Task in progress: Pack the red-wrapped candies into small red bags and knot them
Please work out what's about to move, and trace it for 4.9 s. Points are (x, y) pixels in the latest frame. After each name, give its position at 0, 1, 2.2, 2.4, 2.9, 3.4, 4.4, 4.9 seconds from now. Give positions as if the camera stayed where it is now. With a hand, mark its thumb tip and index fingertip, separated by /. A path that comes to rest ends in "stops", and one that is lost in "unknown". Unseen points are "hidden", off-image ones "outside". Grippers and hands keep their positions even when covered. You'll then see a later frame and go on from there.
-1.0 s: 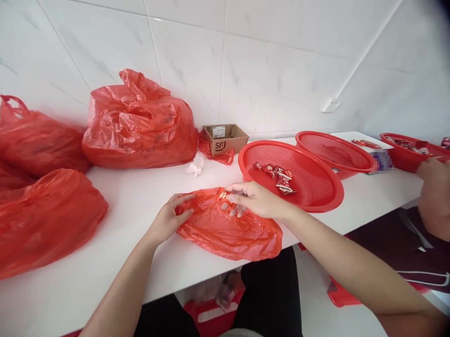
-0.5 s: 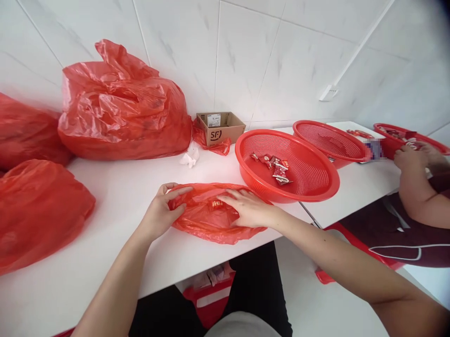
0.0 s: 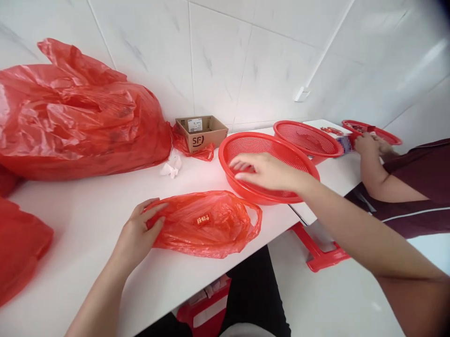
red candy packet with white ends: (249, 189) (202, 210) (195, 215) stops
dark red candy packet with white emblem: hidden (264, 191) (253, 175) (249, 172) (223, 186) (221, 212) (220, 217) (220, 217)
small dark red candy: hidden hidden hidden hidden hidden hidden (237, 169) (219, 194)
left hand: (161, 218)/(167, 205) (162, 215)/(164, 202) (172, 218)/(172, 201) (172, 217)/(172, 201) (171, 217)/(171, 201) stops
right hand: (238, 177)/(228, 168) (206, 194)/(199, 204) (254, 173)/(254, 174) (249, 165)/(251, 167) (232, 178)/(228, 173) (236, 219)/(221, 217) (237, 172)/(233, 171) (217, 181)/(208, 181)

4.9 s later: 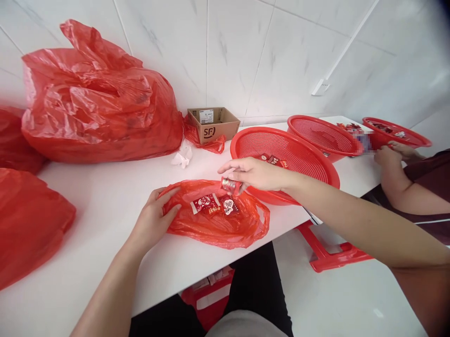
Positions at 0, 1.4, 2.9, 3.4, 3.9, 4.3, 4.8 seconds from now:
small dark red candy: (229, 185) (232, 230) stops
small red candy with white label: hidden (226, 193) (207, 226) stops
red candy with round white logo: hidden hidden (267, 166) (213, 217) stops
small red and orange candy: hidden hidden hidden hidden (270, 166) (256, 162) (204, 207)
left hand: (179, 203)/(179, 188) (180, 204)/(179, 188) (191, 226)/(186, 190) stops
right hand: (230, 171)/(220, 170) (225, 185)/(212, 189) (268, 168)/(270, 164) (247, 154)/(243, 150) (269, 174)/(264, 169) (253, 171)/(248, 164) (221, 195)/(203, 185)

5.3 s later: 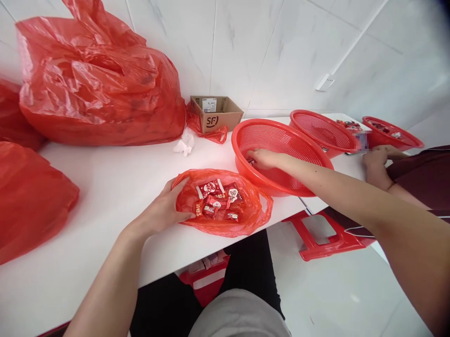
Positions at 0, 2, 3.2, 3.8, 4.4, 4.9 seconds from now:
small red plastic bag: (221, 202) (176, 204) (127, 260) hidden (151, 255) (182, 269)
right hand: (249, 169)/(245, 165) (322, 57)/(301, 46) (115, 218)/(103, 214) unknown

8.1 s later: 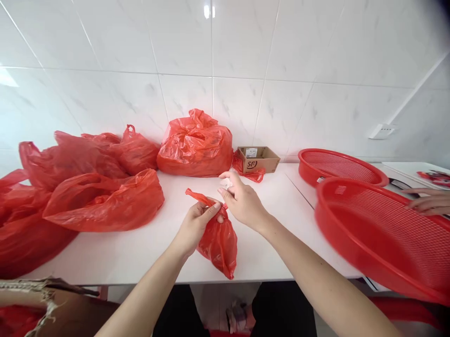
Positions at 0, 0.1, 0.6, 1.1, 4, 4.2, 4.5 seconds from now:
large open red plastic bag: (107, 203) (107, 203) (107, 203) (107, 203) (114, 206) (126, 198) (130, 202)
small red plastic bag: hidden hidden hidden hidden hidden (99, 178) (68, 143)
left hand: (220, 203)/(219, 218) (221, 203)/(218, 214) (223, 222)/(215, 223) (216, 217)/(215, 217) (115, 194)/(106, 201) (109, 176)/(92, 187) (55, 137)/(42, 148)
right hand: (221, 191)/(218, 184) (223, 193)/(220, 186) (227, 220)/(220, 215) (222, 227)/(220, 230) (223, 240)/(219, 243) stops

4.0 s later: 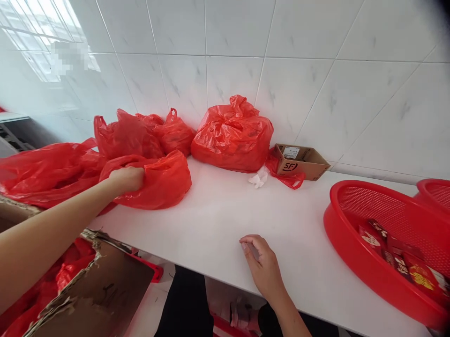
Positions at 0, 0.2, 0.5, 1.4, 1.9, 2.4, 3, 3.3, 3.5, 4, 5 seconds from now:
large open red plastic bag: (151, 183) (162, 178) (164, 183) stops
small red plastic bag: hidden (143, 154) (122, 118) (259, 211) (266, 225) (255, 226) (265, 227) (263, 248) (255, 249) (251, 237) (257, 249)
left hand: (153, 171)/(146, 176) (151, 154)/(137, 162) (113, 111)/(103, 121) (217, 206)/(215, 209) (251, 227)/(248, 222) (226, 205)/(221, 204) (203, 216)/(197, 214) (255, 234)/(256, 228) (239, 219)/(246, 220) (233, 225)/(239, 218) (228, 225)/(240, 215)
right hand: (245, 243)/(239, 244) (243, 242)/(238, 244) (242, 241)/(237, 243) (333, 218)/(324, 226) (292, 217)/(287, 210) (321, 259)/(319, 228) (306, 237)/(284, 214) (289, 245)/(263, 217) (285, 248)/(259, 227) (268, 244)/(274, 224) (311, 260)/(293, 227)

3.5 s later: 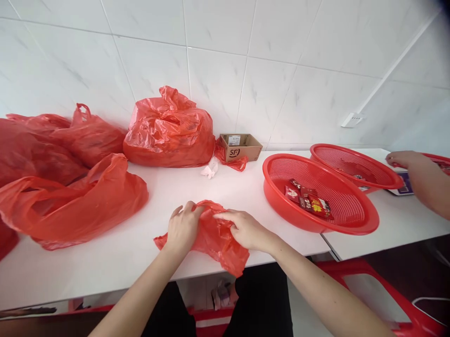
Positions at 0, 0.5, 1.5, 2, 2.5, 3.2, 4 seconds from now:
small red plastic bag: (214, 236) (210, 227) (214, 235) (226, 225) (226, 236) (223, 237) (227, 220)
pink-red candy packet with white heart: (292, 194) (292, 194) (292, 194) hidden hidden (221, 216) (221, 213)
left hand: (195, 215)/(203, 213) (190, 222)/(195, 214) (184, 224)/(195, 211) (206, 211)/(210, 201) (205, 212)/(210, 207) (206, 210)/(211, 204) (206, 220)/(202, 190)
right hand: (237, 224)/(214, 215) (226, 227)/(228, 208) (254, 225)/(239, 205) unknown

